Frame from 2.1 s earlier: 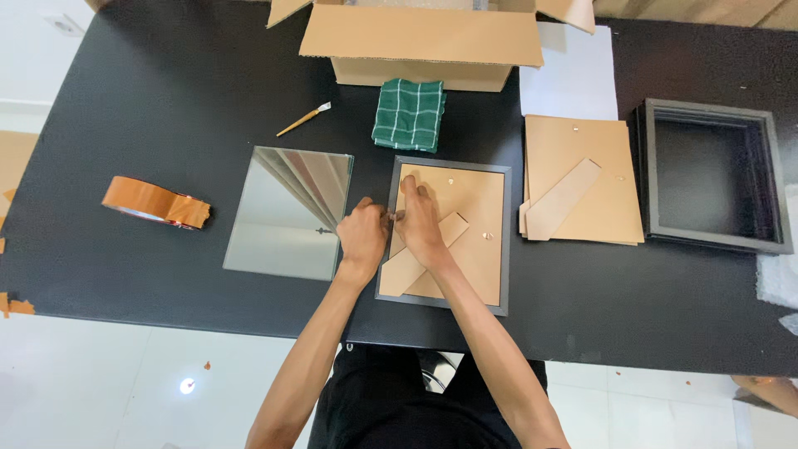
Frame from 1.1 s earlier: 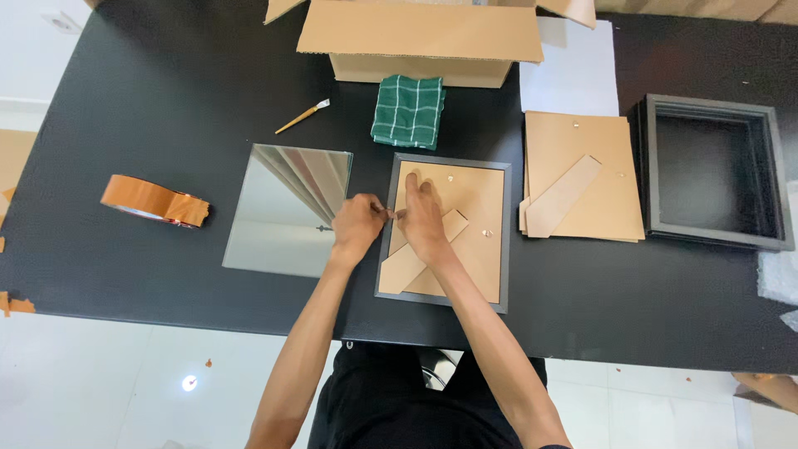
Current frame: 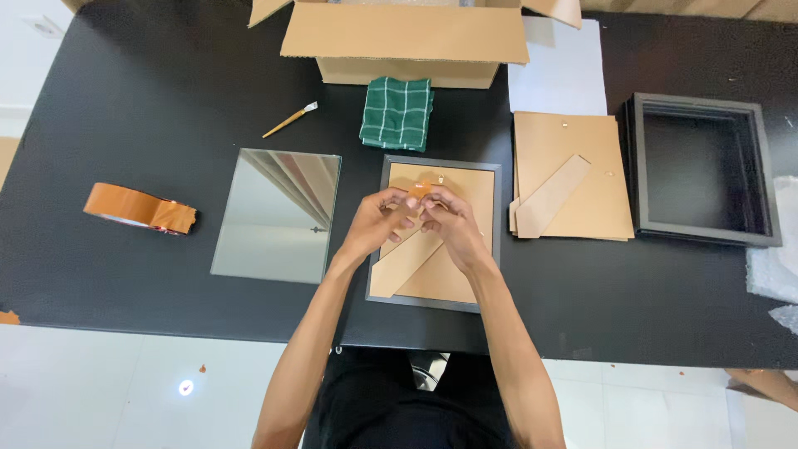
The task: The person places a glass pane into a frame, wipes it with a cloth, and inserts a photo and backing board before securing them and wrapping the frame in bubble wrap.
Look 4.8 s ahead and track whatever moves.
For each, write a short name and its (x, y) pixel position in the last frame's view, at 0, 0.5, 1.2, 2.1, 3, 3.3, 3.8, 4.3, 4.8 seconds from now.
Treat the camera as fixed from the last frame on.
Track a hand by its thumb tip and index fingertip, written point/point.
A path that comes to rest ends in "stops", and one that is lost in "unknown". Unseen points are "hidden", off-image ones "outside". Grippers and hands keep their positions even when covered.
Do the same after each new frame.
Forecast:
small piece of orange tape: (420, 192) (420, 200) (460, 225) (442, 296) hidden hidden hidden hidden (431, 296)
left hand: (409, 205)/(415, 196) (411, 213)/(414, 209) (450, 231)/(453, 235) (433, 294)/(436, 284) (421, 293)/(436, 282) (426, 292)/(435, 278) (430, 295)/(433, 282) (429, 301)/(434, 282) (420, 298)/(420, 272)
right hand: (424, 200)/(420, 192) (444, 197)/(440, 194) (467, 217)/(467, 218) (446, 287)/(445, 288) (443, 298)/(443, 293) (447, 298)/(446, 295) (443, 300)/(444, 296) (451, 302)/(446, 281) (449, 304)/(441, 279)

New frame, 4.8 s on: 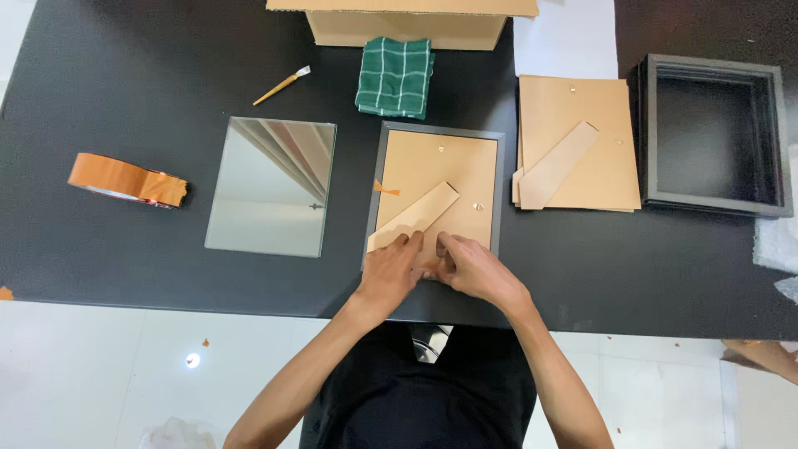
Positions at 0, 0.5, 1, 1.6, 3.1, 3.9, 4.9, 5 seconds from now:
bubble wrap sheet: hidden hidden hidden hidden outside outside (640, 172) (572, 170)
left hand: (418, 271)/(417, 245) (413, 255)/(415, 241) (384, 212)/(370, 194) (380, 178)/(372, 186) (762, 246)/(765, 247) outside (537, 166)/(526, 106) (477, 163)/(467, 117)
right hand: (448, 277)/(439, 252) (462, 267)/(450, 247) (483, 226)/(496, 213) (478, 214)/(506, 203) (792, 265)/(783, 265) outside (556, 112)/(537, 102) (536, 123)/(514, 122)

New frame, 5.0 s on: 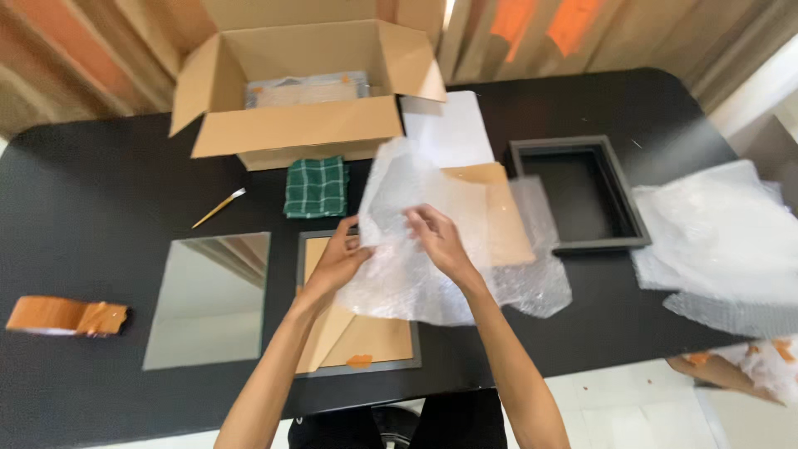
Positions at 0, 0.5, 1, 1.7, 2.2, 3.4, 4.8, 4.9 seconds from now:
bubble wrap sheet: (443, 243) (399, 257) (381, 258) (379, 255) (337, 259) (350, 257) (332, 242) (337, 256)
left hand: (375, 250)/(364, 214) (317, 267)/(301, 238) (359, 247)/(363, 241) (326, 247)/(324, 231) (200, 259)/(204, 258) (238, 276)/(239, 263) (241, 253)/(260, 251) (239, 244)/(283, 231)
right hand: (415, 211)/(402, 212) (428, 255)/(449, 245) (399, 234)/(403, 235) (377, 260)/(379, 242) (465, 258)/(501, 250) (457, 242)/(465, 225) (428, 228)/(424, 225) (411, 236)/(412, 214)

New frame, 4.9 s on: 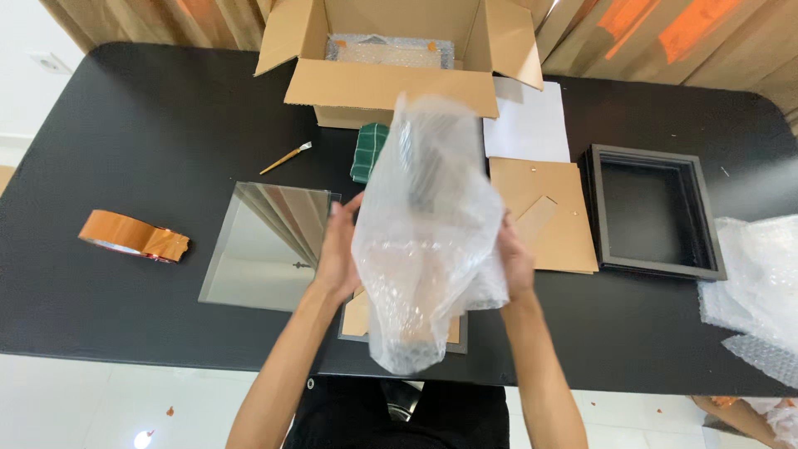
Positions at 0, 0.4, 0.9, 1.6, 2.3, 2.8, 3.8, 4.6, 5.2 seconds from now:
black picture frame with dog photo: (407, 274) (407, 274) (407, 274) (407, 274) (407, 274) (407, 274) (411, 261) (406, 263) (405, 243)
bubble wrap sheet: (426, 234) (399, 226) (384, 253) (448, 229) (494, 222) (516, 208) stops
left hand: (330, 204)/(367, 197) (344, 202)/(379, 196) (301, 196)/(345, 192) (439, 238)/(414, 197) (372, 260)/(351, 229) (393, 269)/(362, 231) (368, 239)/(367, 237) (367, 234)/(367, 244) (410, 205)/(403, 207)
right hand: (494, 227)/(494, 204) (451, 228)/(435, 212) (447, 226)/(462, 221) (466, 211)/(477, 200) (509, 219)/(526, 202) (490, 260)/(494, 247) (440, 289)/(461, 272) (442, 281)/(453, 272) (389, 255)/(405, 236)

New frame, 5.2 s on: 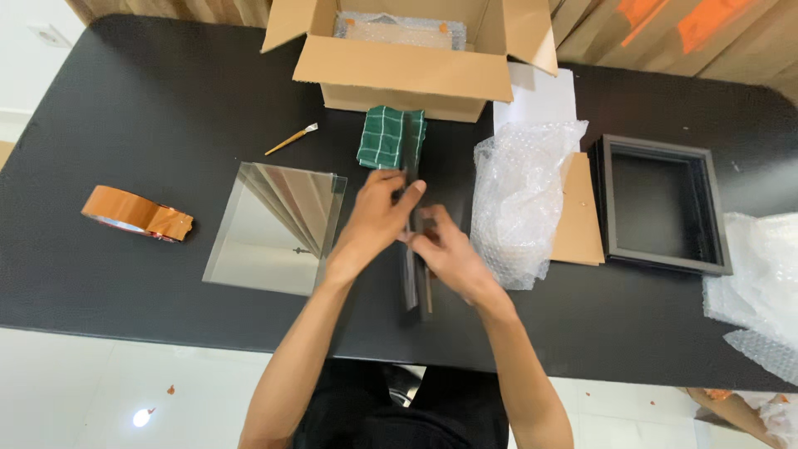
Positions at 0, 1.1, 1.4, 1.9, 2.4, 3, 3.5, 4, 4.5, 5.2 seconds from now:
black picture frame with dog photo: (413, 224) (410, 245) (403, 239) (409, 218) stops
green checked cloth: (390, 137) (390, 137) (390, 137) (388, 134) (395, 134) (441, 136) (430, 141) (399, 187) (395, 197) (388, 232)
left hand: (421, 185)/(413, 187) (360, 227)/(359, 215) (362, 224)/(365, 212) (361, 211)/(355, 206) (360, 211)/(362, 212) (364, 205)/(368, 208) (370, 202)/(372, 206) (367, 205)/(372, 203) (361, 207)/(369, 205) (365, 196)/(373, 196)
right hand: (398, 235)/(413, 217) (461, 259)/(469, 247) (453, 254)/(468, 243) (393, 137)/(427, 136) (399, 145)/(415, 132) (438, 155)/(452, 134) (452, 171)/(454, 137) (394, 222)/(387, 194) (399, 238)/(387, 204) (396, 262)/(380, 235)

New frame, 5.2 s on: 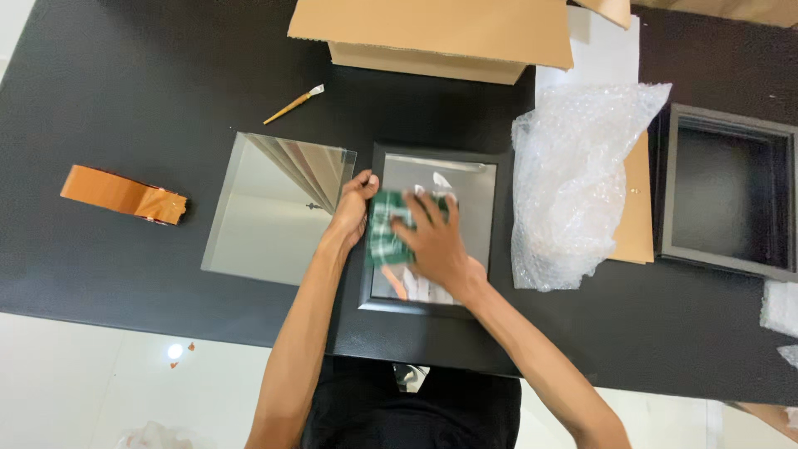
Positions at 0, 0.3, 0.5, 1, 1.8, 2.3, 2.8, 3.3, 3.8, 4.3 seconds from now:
green checked cloth: (404, 228) (406, 200) (398, 255) (395, 220) (452, 304) (452, 301) (466, 177) (468, 186) (389, 171) (431, 206)
left hand: (378, 175)/(387, 175) (378, 169)/(390, 170) (377, 171)/(389, 170) (376, 168)/(390, 171) (380, 169)/(392, 171) (372, 169)/(384, 174) (379, 168)/(391, 172) (373, 170)/(384, 173) (377, 167)/(372, 167) (377, 171)/(390, 173)
right hand: (412, 254)/(395, 225) (424, 226)/(402, 187) (421, 283)/(388, 237) (416, 254)/(393, 211) (482, 319)/(447, 295) (476, 328)/(443, 293) (463, 211)/(481, 171) (474, 214)/(484, 184) (396, 211)/(399, 165) (445, 236)/(451, 198)

